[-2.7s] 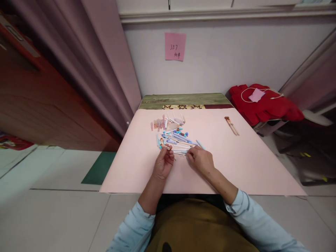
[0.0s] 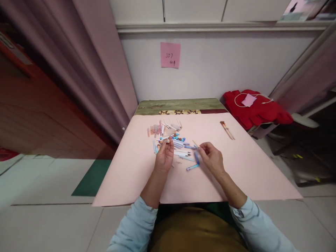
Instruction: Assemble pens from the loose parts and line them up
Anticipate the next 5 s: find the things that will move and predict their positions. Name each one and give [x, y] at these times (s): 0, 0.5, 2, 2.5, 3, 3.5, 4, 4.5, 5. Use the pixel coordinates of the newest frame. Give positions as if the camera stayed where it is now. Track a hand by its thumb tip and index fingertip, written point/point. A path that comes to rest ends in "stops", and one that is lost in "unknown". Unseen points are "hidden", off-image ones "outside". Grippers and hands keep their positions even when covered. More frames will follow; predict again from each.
peach pen barrel: [197, 146] [197, 144] [188, 148] [192, 142] [194, 140] [191, 145] [193, 148] stops
peach pen section with brown end: [164, 141] [168, 131] [171, 134] [169, 135] [169, 135] [176, 137] [176, 137] [178, 138] [180, 139]
left hand: [165, 143]/[165, 141] [166, 132]/[167, 128] [171, 135]/[172, 133] [169, 135]/[170, 132] [169, 136]/[169, 134] [175, 137]/[175, 136] [178, 138]/[178, 138] [180, 138]/[180, 138] [181, 139]/[181, 139]
right hand: [200, 148]/[200, 149] [200, 144]/[200, 144] [187, 149]/[188, 152] [192, 144]/[191, 145] [194, 143]/[191, 143] [190, 147]/[191, 147] [192, 148]/[191, 147] [194, 145]/[196, 142] [194, 145]/[194, 145]

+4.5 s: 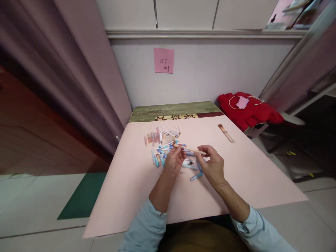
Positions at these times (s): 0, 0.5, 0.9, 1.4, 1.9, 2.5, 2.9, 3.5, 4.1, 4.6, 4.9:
peach pen barrel: [197, 152] [197, 154] [197, 154] [197, 154] [196, 154] [194, 153] [190, 152] [190, 155] [190, 155] [191, 153] [191, 156]
left hand: [181, 146]/[181, 146] [182, 147]/[182, 147] [181, 147]/[182, 146] [184, 147]/[184, 147] [185, 148]/[184, 147] [185, 148]/[185, 148] [186, 147]/[186, 148] [186, 148]/[186, 148] [187, 149]/[188, 150] [186, 147]/[190, 150] [190, 150]/[192, 153]
right hand: [198, 153]/[199, 149] [197, 154]/[198, 154] [198, 154]/[196, 153] [197, 153]/[197, 153] [196, 155]/[196, 154] [196, 154]/[196, 154] [195, 153]/[197, 162] [194, 158]/[196, 165] [193, 157]/[194, 166] [193, 157]/[192, 161] [192, 161]/[193, 164]

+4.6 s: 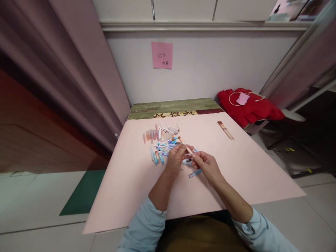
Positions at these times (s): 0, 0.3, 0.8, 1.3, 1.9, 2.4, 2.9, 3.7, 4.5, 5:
peach pen barrel: [190, 150] [189, 154] [190, 156] [189, 154] [190, 156] [195, 147] [200, 143] [198, 144] [196, 141] [199, 144]
peach pen section with brown end: [182, 141] [182, 142] [183, 143] [183, 143] [183, 142] [191, 139] [195, 137] [193, 138] [190, 134] [192, 138]
brown pen topper: hidden hidden hidden hidden hidden hidden hidden hidden [181, 127] [187, 130]
left hand: [184, 144]/[189, 147] [189, 147]/[191, 150] [188, 149]/[192, 153] [189, 149]/[191, 152] [190, 149]/[190, 153] [184, 145]/[186, 147] [176, 139]/[178, 140] [178, 144]/[179, 145] [180, 127]/[180, 125] [187, 126]/[184, 125]
right hand: [192, 155]/[191, 159] [190, 159]/[192, 161] [193, 157]/[191, 163] [190, 159]/[189, 162] [193, 155]/[188, 161] [198, 151]/[196, 153] [203, 148]/[201, 148] [202, 148]/[199, 148] [202, 146]/[199, 151] [203, 148]/[201, 155]

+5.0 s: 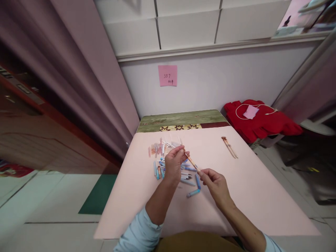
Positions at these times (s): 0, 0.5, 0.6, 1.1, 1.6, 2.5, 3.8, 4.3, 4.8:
peach pen barrel: [196, 168] [196, 169] [196, 168] [197, 166] [229, 146] stops
peach pen section with brown end: [191, 160] [191, 161] [191, 161] [192, 158] [226, 140] stops
brown pen topper: [186, 153] [188, 156] [189, 157] [189, 153] [223, 136] [223, 136] stops
left hand: [185, 149]/[183, 147] [187, 152]/[185, 150] [187, 153]/[186, 151] [190, 155]/[185, 149] [151, 174]/[147, 169] [150, 176]/[147, 172] [151, 176]/[149, 172] [153, 178]/[149, 173] [171, 191]/[172, 189]
right hand: [200, 173]/[198, 177] [199, 174]/[196, 175] [198, 174]/[196, 175] [200, 173]/[200, 174] [239, 150]/[240, 151] [235, 148]/[236, 149] [236, 148]/[237, 151] [210, 165]/[212, 159] [199, 195]/[195, 191]

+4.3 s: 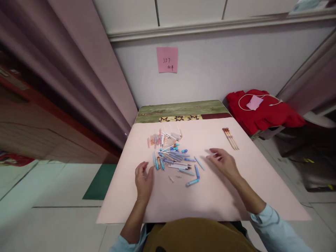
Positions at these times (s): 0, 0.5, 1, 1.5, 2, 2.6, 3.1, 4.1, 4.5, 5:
light blue pen cap: [193, 183] [192, 183] [190, 178] [188, 173] stops
pale peach pen barrel: hidden hidden hidden hidden hidden hidden hidden [169, 177] [167, 177] [168, 165]
left hand: [151, 168]/[148, 163] [170, 181]/[171, 179] [175, 170]/[178, 170] [161, 174]/[162, 172] [157, 172]/[157, 171] [157, 173]/[157, 171] [157, 173]/[157, 172] [166, 174]/[166, 173] [164, 176]/[164, 174] [164, 165]/[164, 164]
right hand: [209, 156]/[211, 150] [197, 184]/[194, 180] [191, 172]/[190, 172] [207, 171]/[206, 170] [210, 171]/[209, 171] [179, 161]/[178, 162] [174, 160]/[177, 162] [188, 165]/[187, 165] [184, 162]/[185, 164] [190, 158]/[186, 152]

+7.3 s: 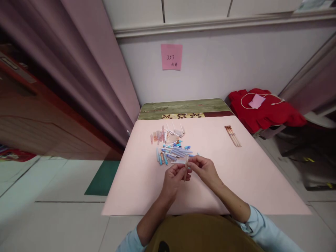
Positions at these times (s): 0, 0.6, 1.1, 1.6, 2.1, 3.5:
pale peach pen barrel: [186, 170] [199, 163] [198, 167] [202, 167] [199, 164] [199, 166]
left hand: [187, 167]/[188, 168] [165, 164]/[163, 161] [161, 164]/[154, 151] [162, 163]/[160, 154] [164, 163]/[165, 164] [167, 166]/[171, 160]
right hand: [187, 164]/[188, 164] [200, 161]/[199, 161] [199, 169]/[198, 168] [203, 166]/[201, 165] [200, 167]/[200, 163] [199, 168]/[199, 164]

